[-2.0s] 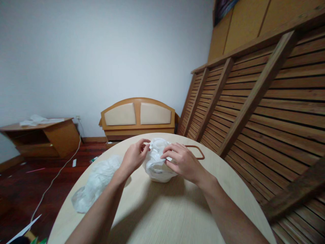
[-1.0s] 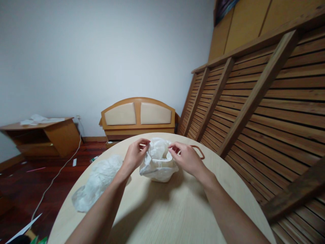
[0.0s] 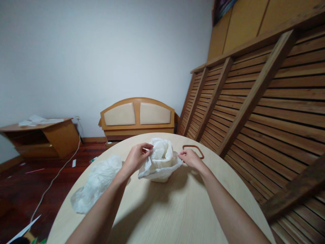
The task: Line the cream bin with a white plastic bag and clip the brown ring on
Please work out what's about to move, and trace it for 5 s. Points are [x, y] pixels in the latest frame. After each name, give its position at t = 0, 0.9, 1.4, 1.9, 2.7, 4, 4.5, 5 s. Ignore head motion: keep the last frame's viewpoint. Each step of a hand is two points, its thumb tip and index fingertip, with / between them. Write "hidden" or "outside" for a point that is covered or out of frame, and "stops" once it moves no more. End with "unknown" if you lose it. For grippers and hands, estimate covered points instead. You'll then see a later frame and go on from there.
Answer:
white plastic bag: [160, 160] [163, 155] [164, 154] [166, 154] [165, 154] [169, 153] [165, 156] [165, 169]
left hand: [152, 151]/[154, 149] [152, 151]/[154, 150] [149, 147]/[151, 147] [144, 144]/[148, 143] [149, 144]/[148, 136] [149, 143]/[147, 143] [153, 146]/[158, 147] [165, 160]/[166, 144]
right hand: [179, 156]/[179, 160] [193, 130]/[194, 132] [198, 129]/[199, 131] [195, 139]/[192, 134] [186, 142]/[182, 133] [204, 137]/[201, 133] [164, 163]/[163, 147] [164, 155]/[164, 154]

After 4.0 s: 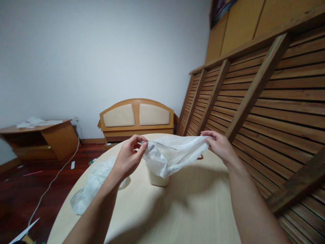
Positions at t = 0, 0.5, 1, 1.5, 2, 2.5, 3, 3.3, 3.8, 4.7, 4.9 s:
white plastic bag: [169, 154] [165, 157] [165, 169] [163, 157] [159, 153] [159, 149] [168, 152] [169, 163] [161, 166] [160, 168] [159, 168]
left hand: [149, 143]/[147, 144] [153, 147]/[158, 147] [165, 160]/[166, 145] [142, 138]/[143, 137] [125, 134]/[123, 135] [121, 134]/[121, 135] [143, 148]/[137, 141] [149, 184]/[146, 160] [141, 171]/[139, 175] [162, 198]/[157, 181] [154, 192]/[157, 186]
right hand: [203, 138]/[200, 134] [163, 163]/[162, 148] [164, 155]/[164, 155] [180, 151]/[179, 148] [190, 174]/[184, 159] [196, 140]/[194, 138] [215, 135]/[211, 136] [206, 142]/[209, 150] [167, 194]/[172, 183] [169, 189]/[164, 187] [168, 194]/[165, 189]

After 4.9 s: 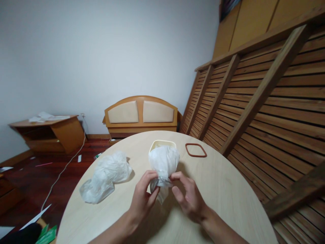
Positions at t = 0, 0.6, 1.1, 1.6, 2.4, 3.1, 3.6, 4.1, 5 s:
white plastic bag: [164, 163] [171, 164] [178, 158] [174, 160] [170, 167] [168, 164] [172, 160] [175, 172] [172, 180]
cream bin: [162, 145] [162, 145] [162, 163] [161, 157] [164, 159] [162, 156] [154, 156] [151, 151] [147, 147]
left hand: [159, 185]/[162, 179] [165, 196]/[174, 185] [156, 166]/[153, 155] [156, 168]/[154, 161] [159, 176]/[158, 174] [156, 172]/[155, 172] [155, 170]/[154, 171] [148, 163]/[146, 165] [143, 144]/[140, 143]
right hand: [172, 187]/[170, 183] [178, 170]/[180, 161] [194, 162]/[186, 155] [190, 163]/[187, 157] [172, 178]/[171, 163] [180, 172]/[171, 170] [192, 163]/[185, 160] [194, 163]/[188, 161] [187, 176]/[179, 174]

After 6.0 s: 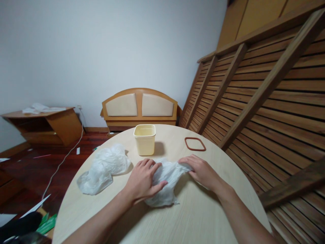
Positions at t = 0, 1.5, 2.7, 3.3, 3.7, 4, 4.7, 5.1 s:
white plastic bag: [166, 180] [159, 175] [140, 171] [139, 173] [137, 174] [137, 174] [136, 175] [135, 179]
left hand: [165, 181]/[162, 166] [157, 194]/[158, 175] [163, 183]/[161, 172] [162, 180]/[166, 170] [159, 180]/[165, 170] [164, 184]/[166, 170] [160, 177]/[160, 179] [165, 185]/[172, 167]
right hand: [192, 170]/[178, 164] [189, 176]/[177, 169] [203, 172]/[197, 172] [193, 176]/[190, 156] [176, 190]/[172, 164] [180, 186]/[178, 165] [180, 180]/[176, 176] [182, 181]/[176, 181]

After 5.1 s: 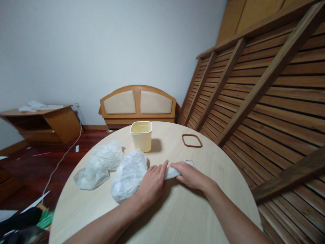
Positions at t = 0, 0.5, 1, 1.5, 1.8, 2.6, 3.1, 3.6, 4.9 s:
white plastic bag: [131, 175] [130, 173] [129, 174] [136, 180] [133, 175] stops
left hand: [160, 180]/[168, 163] [167, 173]/[164, 181] [155, 158]/[153, 170] [149, 154]/[155, 151] [154, 163]/[155, 151] [158, 171]/[163, 168] [157, 174]/[157, 176] [161, 172]/[159, 176] [160, 170]/[156, 177]
right hand: [177, 176]/[171, 176] [173, 176]/[172, 173] [174, 166]/[171, 159] [174, 168]/[162, 163] [170, 170]/[158, 166] [168, 174]/[158, 173] [164, 175]/[158, 174] [166, 167]/[162, 168] [164, 168]/[162, 168]

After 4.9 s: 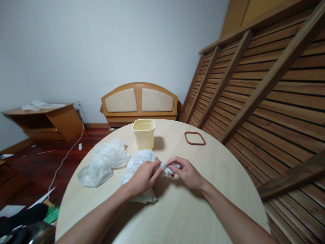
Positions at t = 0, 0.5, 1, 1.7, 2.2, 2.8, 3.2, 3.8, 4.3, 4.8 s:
left hand: [163, 168]/[160, 175] [161, 165]/[157, 173] [161, 168]/[161, 176] [162, 165]/[161, 167] [162, 167]/[163, 158] [161, 170]/[163, 164] [158, 166]/[161, 164] [161, 165]/[164, 162] [165, 164]/[165, 167] [163, 163]/[163, 163]
right hand: [168, 166]/[166, 167] [169, 177]/[166, 173] [163, 175]/[160, 171] [165, 169]/[158, 160] [167, 167]/[161, 160] [163, 168]/[156, 164] [166, 168]/[161, 162] [168, 165]/[166, 161] [165, 165]/[166, 163] [165, 166]/[169, 161]

